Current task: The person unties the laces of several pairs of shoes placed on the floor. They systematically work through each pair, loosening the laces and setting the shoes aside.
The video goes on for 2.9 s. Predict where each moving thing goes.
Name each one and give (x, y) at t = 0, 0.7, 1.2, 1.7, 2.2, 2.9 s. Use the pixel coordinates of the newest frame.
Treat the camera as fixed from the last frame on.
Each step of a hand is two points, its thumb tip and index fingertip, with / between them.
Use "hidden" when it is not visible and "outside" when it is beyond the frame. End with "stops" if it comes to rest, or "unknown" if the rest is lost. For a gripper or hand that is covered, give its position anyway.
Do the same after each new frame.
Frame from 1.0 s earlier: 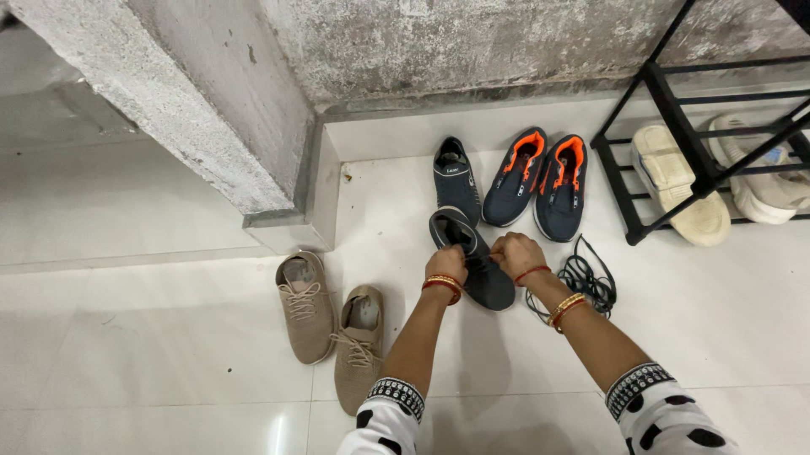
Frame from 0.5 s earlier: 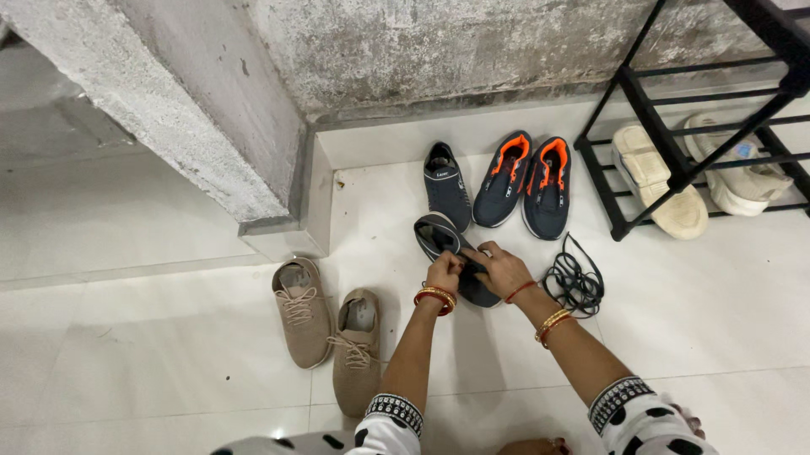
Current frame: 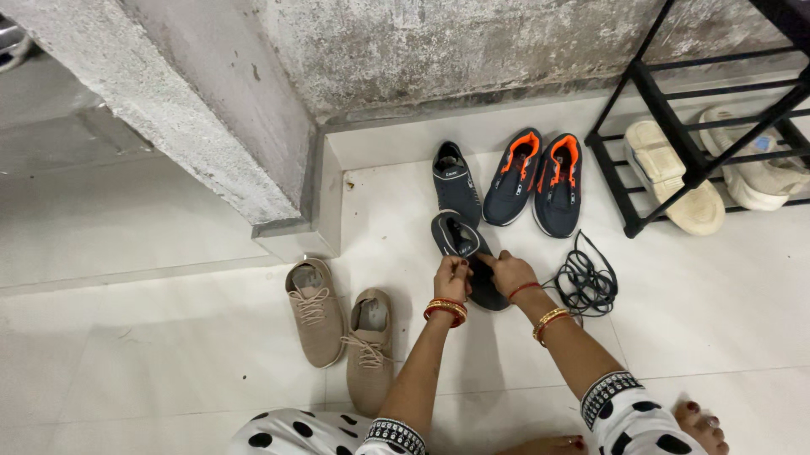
dark navy sneaker with grey trim: (470, 260) (457, 266) (451, 264) (453, 254) (463, 259) (462, 263)
left hand: (465, 265)/(466, 266) (415, 281)/(416, 273) (431, 266)/(426, 257) (457, 283)/(454, 260) (465, 291)/(459, 264) (457, 274)/(459, 270)
right hand: (495, 278)/(481, 254) (493, 258)/(487, 257) (479, 250)/(480, 247) (487, 273)/(487, 269) (521, 256)/(518, 253) (478, 268)/(471, 259)

